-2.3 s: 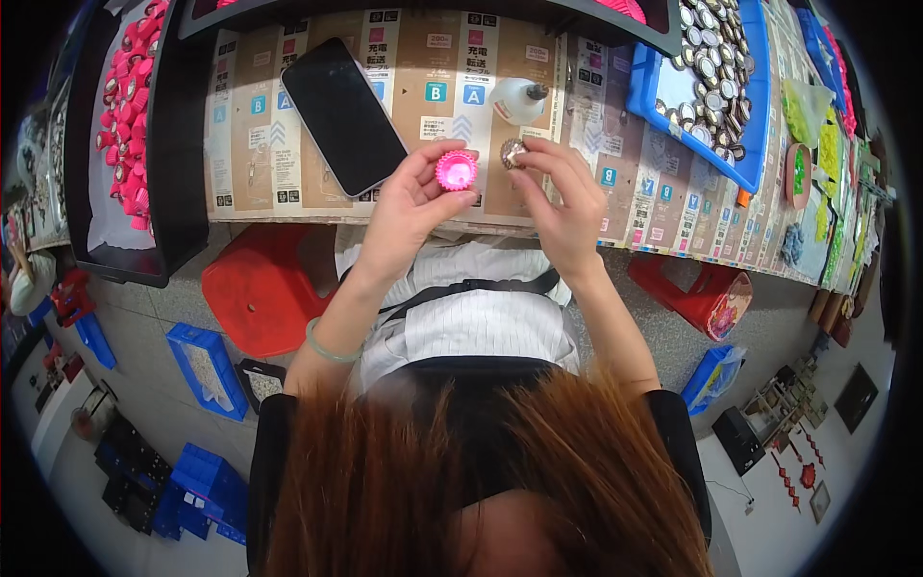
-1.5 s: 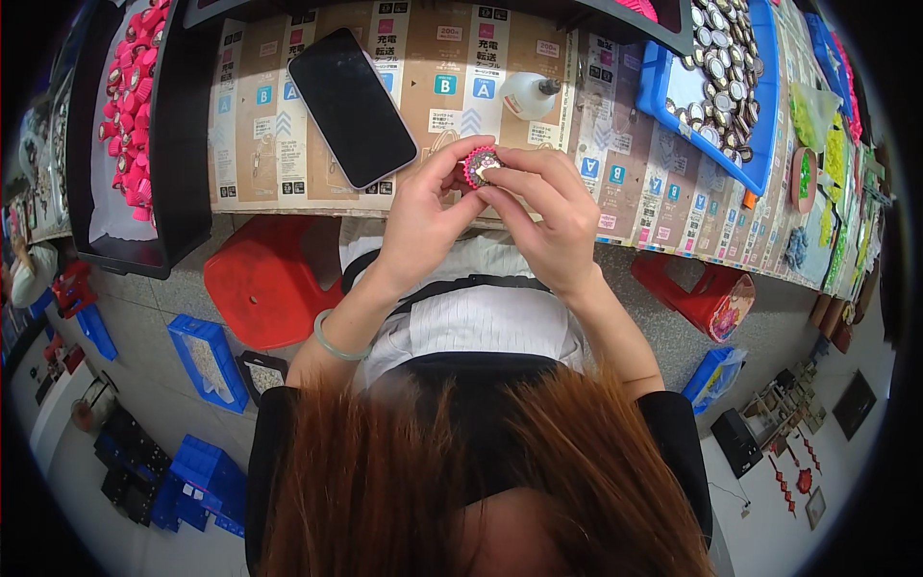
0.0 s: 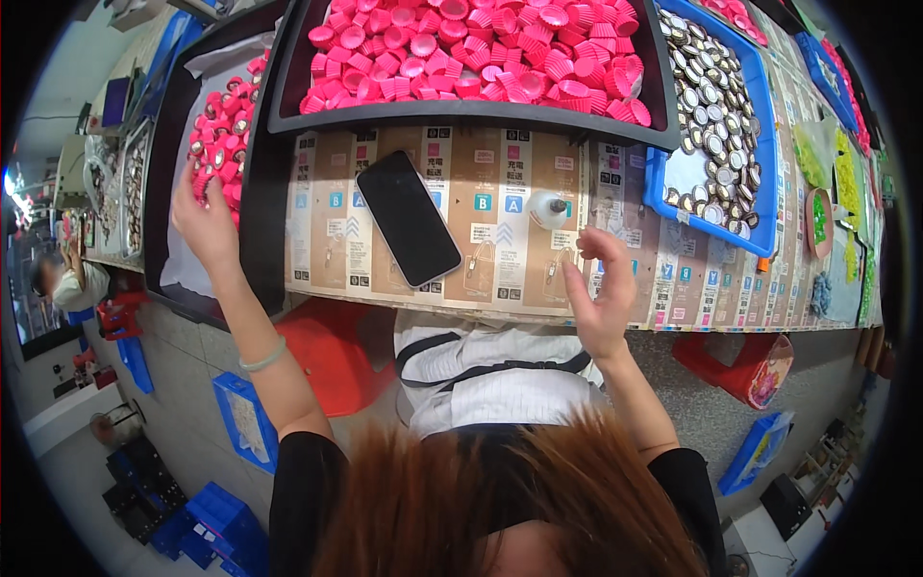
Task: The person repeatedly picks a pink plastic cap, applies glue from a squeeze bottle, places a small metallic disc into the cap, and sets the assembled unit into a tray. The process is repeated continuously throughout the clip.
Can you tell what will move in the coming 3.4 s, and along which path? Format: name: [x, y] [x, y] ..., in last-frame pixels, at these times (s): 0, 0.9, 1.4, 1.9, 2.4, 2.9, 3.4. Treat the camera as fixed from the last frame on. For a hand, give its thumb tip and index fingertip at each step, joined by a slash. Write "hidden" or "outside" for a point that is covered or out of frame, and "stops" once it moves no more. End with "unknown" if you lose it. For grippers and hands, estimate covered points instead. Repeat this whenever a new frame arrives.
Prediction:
translucent glue squeeze bottle: [549, 209] [582, 236] [563, 255] [571, 303] [559, 302] [550, 309] [617, 253]
pink fluted plastic cap: hidden [488, 200] [490, 256] [494, 263] [494, 264] [492, 259] [466, 250]
left hand: [206, 171]/[187, 156] [485, 198]/[513, 178] [510, 275]/[490, 234] [517, 280]/[498, 244] [518, 281]/[497, 246] [515, 281]/[498, 233] [486, 262]/[469, 230]
right hand: [567, 270]/[587, 233] [571, 251]/[574, 214] [560, 270]/[559, 222] [550, 335]/[604, 291] [534, 327]/[581, 293] [523, 336]/[574, 298] [608, 273]/[637, 244]

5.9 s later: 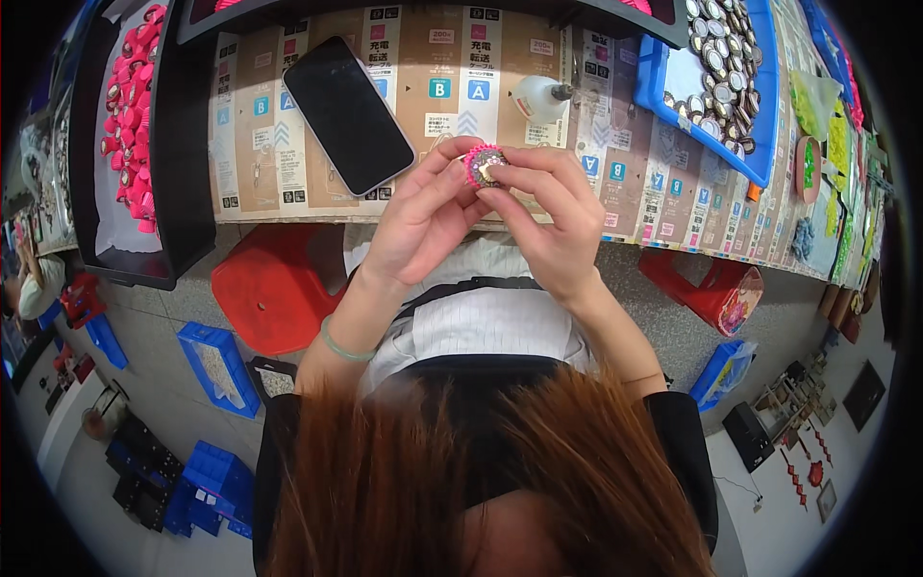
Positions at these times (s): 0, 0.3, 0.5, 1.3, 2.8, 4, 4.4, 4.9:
translucent glue squeeze bottle: [541, 97] [541, 97] [541, 97] [541, 97] [584, 132] [604, 92] [586, 120] [626, 171]
pink fluted plastic cap: [482, 164] [482, 164] [486, 161] [385, 131] hidden hidden hidden hidden
small metallic disc: [489, 167] [488, 167] [489, 166] [382, 136] hidden hidden hidden hidden
pink fluted plastic cap: hidden hidden hidden hidden hidden outside [439, 100] [462, 143]
left hand: [453, 161]/[476, 142] [456, 163]/[475, 143] [457, 167]/[475, 141] [389, 138]/[391, 113] outside outside [457, 128]/[449, 70] [490, 172]/[465, 113]
right hand: [490, 195]/[499, 171] [493, 193]/[497, 169] [490, 192]/[495, 169] [481, 207]/[503, 153] [564, 148]/[568, 114] [603, 93]/[596, 57] [595, 134]/[589, 89] [613, 198]/[654, 151]

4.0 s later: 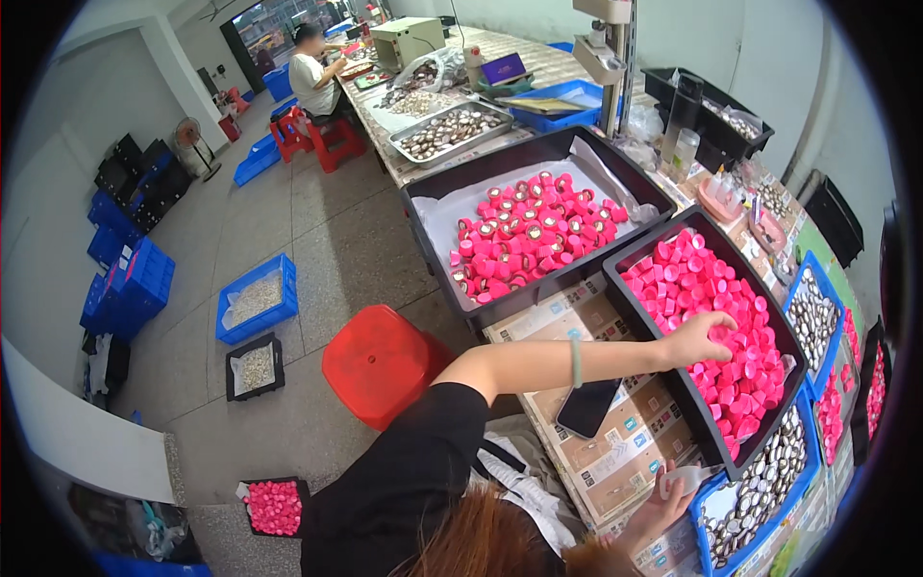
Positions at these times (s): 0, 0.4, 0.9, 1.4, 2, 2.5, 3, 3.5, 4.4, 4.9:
translucent glue squeeze bottle: [684, 480] [671, 481] [677, 498] [655, 494] [655, 493] [685, 490] [663, 462] stops
pink fluted plastic cap: [720, 333] [639, 425] [627, 448] [627, 451] [631, 451] [628, 429] [633, 429] [629, 461] [606, 457] [615, 466]
small metallic disc: hidden hidden hidden hidden hidden hidden hidden hidden [623, 491] [621, 471]
left hand: [722, 356]/[732, 327] [634, 441]/[652, 418] [625, 467]/[639, 439] [622, 468]/[639, 443] [626, 469]/[646, 443] [624, 441]/[643, 423] [623, 431]/[645, 417] [620, 468]/[642, 447] [600, 446]/[616, 450] [609, 458]/[625, 456]
right hand: [683, 480]/[695, 464] [669, 489]/[681, 473] [662, 507]/[688, 504] [630, 498]/[661, 502] [626, 494]/[660, 498] [669, 493]/[688, 497] [686, 493]/[709, 491] [729, 486]/[741, 476] [615, 502]/[630, 492] [609, 480]/[628, 473]

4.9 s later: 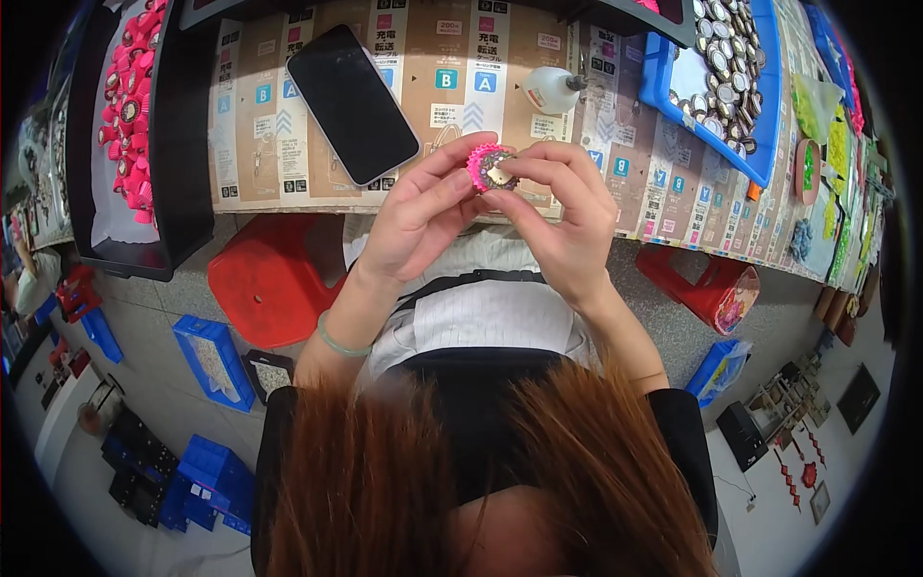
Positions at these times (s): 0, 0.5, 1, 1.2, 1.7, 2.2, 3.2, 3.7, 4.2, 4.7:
translucent glue squeeze bottle: [551, 89] [551, 89] [551, 89] [551, 89] [551, 89] [551, 89] [594, 135] [591, 191] [567, 191] [571, 200]
pink fluted plastic cap: [486, 166] [492, 166] [494, 165] [491, 172] [498, 173] [109, 106] hidden hidden hidden hidden
small metallic disc: [499, 170] [501, 171] [499, 171] [496, 175] [495, 174] [107, 107] hidden hidden hidden hidden
pink fluted plastic cap: hidden hidden hidden hidden hidden hidden [451, 81] [461, 139] stops
left hand: [461, 172]/[487, 135] [470, 175]/[492, 139] [471, 174]/[498, 142] [492, 180]/[508, 143] [501, 178]/[516, 152] [109, 98]/[98, 85] [464, 104]/[460, 41] [488, 165]/[465, 109] [494, 175]/[474, 117] [484, 167]/[466, 116]
right hand: [498, 196]/[512, 166] [500, 195]/[511, 169] [495, 202]/[502, 169] [496, 195]/[498, 148] [505, 189]/[534, 125] [543, 179]/[615, 135] [585, 151]/[592, 116] [551, 226]/[619, 171] [523, 222]/[592, 182] [525, 224]/[595, 187]

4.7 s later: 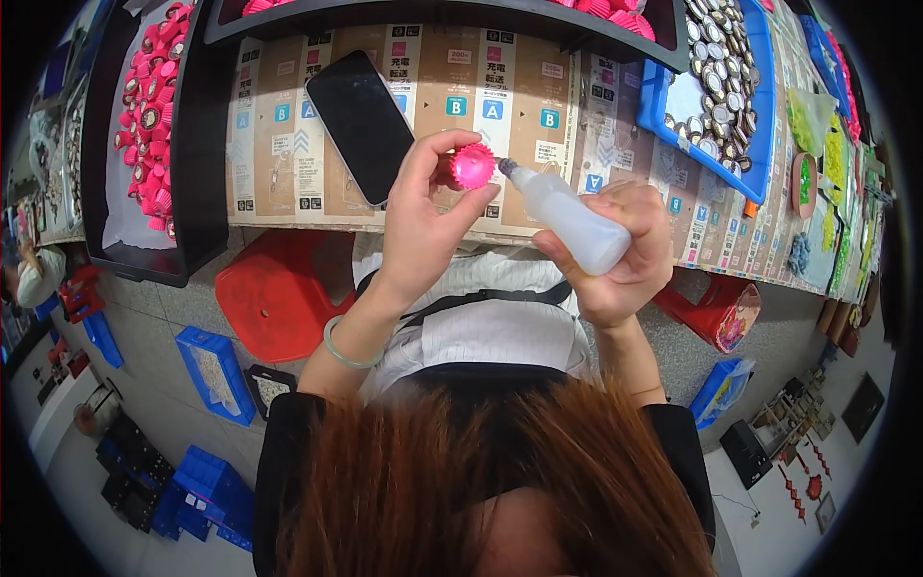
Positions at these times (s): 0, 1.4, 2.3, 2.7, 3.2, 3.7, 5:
translucent glue squeeze bottle: [570, 219] [542, 111] stops
pink fluted plastic cap: [472, 166] [505, 179] [472, 177] [491, 183] [496, 185] [499, 188] [488, 188]
small metallic disc: hidden [691, 110] [539, 161] [512, 185] [503, 189] [502, 191] [487, 191]
left hand: [491, 189]/[474, 142] [502, 202]/[510, 148] [482, 201]/[476, 156] [504, 208]/[493, 160] [500, 214]/[497, 164] [501, 218]/[504, 163] [499, 197]/[504, 168]
right hand: [528, 242]/[592, 207] [698, 112]/[697, 99] [542, 181]/[552, 154] [506, 209]/[523, 171] [493, 208]/[519, 176] [492, 211]/[520, 170] [500, 210]/[506, 178]

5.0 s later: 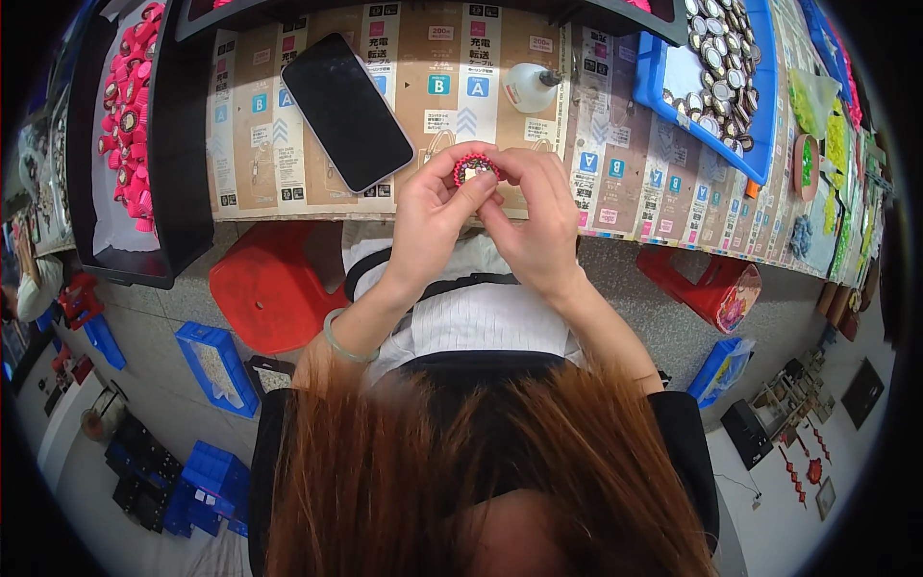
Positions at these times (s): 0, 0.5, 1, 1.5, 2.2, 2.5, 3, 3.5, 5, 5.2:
translucent glue squeeze bottle: [531, 87] [531, 87] [531, 87] [546, 104] [580, 122] [580, 125] [571, 195] [560, 197] [523, 87] [523, 87]
pink fluted plastic cap: hidden hidden hidden outside [427, 23] [458, 119] [451, 146] [452, 144] [466, 159] [468, 167]
left hand: [487, 179]/[492, 149] [477, 168]/[489, 145] outside outside outside [474, 151]/[459, 86] [483, 163]/[450, 122] [479, 166]/[453, 119] [453, 182]/[477, 137] [476, 189]/[477, 142]
right hand: [489, 193]/[494, 159] [485, 190]/[498, 151] [535, 138]/[579, 87] [522, 115]/[540, 87] [555, 135]/[557, 90] [571, 157]/[589, 118] [536, 234]/[604, 180] [523, 230]/[587, 186] [597, 91]/[629, 63] [707, 96]/[718, 91]

